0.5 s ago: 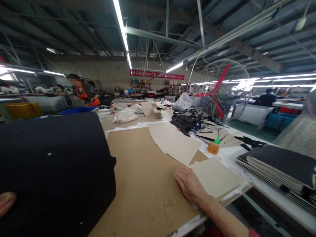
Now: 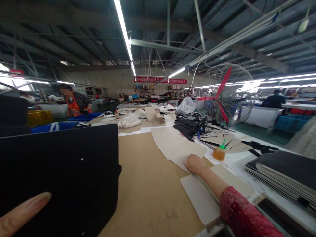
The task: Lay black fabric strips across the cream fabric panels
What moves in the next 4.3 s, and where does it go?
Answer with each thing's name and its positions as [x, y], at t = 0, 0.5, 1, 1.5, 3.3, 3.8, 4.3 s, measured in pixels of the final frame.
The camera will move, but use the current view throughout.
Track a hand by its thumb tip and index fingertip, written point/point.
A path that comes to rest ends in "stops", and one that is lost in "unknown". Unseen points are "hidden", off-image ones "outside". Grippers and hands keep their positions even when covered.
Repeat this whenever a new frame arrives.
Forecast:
bundle of black fabric strips: hidden [105, 163] outside outside outside outside outside
cream fabric panel with black backing: hidden [102, 177] [131, 225] [125, 235] stops
single black fabric strip: hidden hidden hidden hidden outside outside [132, 232]
right hand: [185, 161]/[189, 162] [186, 167]/[190, 167] [189, 161]/[188, 158] [182, 206]/[185, 215] unknown

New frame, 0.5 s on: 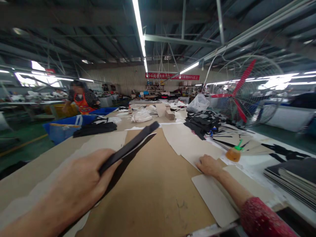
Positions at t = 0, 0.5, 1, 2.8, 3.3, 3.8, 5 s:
bundle of black fabric strips: [126, 149] [149, 231] [131, 234] [115, 232] [109, 219] [114, 213] [114, 220]
cream fabric panel with black backing: [123, 161] [146, 206] [142, 212] stops
single black fabric strip: hidden hidden hidden outside [147, 226] [147, 211] [147, 215]
left hand: [118, 157]/[114, 160] [162, 220]/[162, 220] outside outside outside [115, 226]/[116, 223] outside/[111, 236]
right hand: [197, 162]/[200, 163] [201, 156]/[200, 155] [194, 197]/[195, 206] unknown

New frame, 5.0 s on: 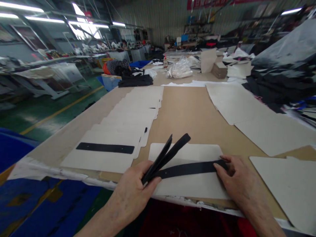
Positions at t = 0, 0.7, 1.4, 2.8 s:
bundle of black fabric strips: [159, 163] [159, 158] [158, 156] [151, 174]
single black fabric strip: [189, 169] [189, 166] [189, 166] [186, 158]
left hand: [156, 175]/[158, 172] [154, 165]/[156, 165] [154, 165]/[155, 160] [157, 185]/[164, 166]
right hand: [217, 163]/[220, 158] [217, 163]/[220, 161] [217, 163]/[220, 162] [215, 180]/[205, 165]

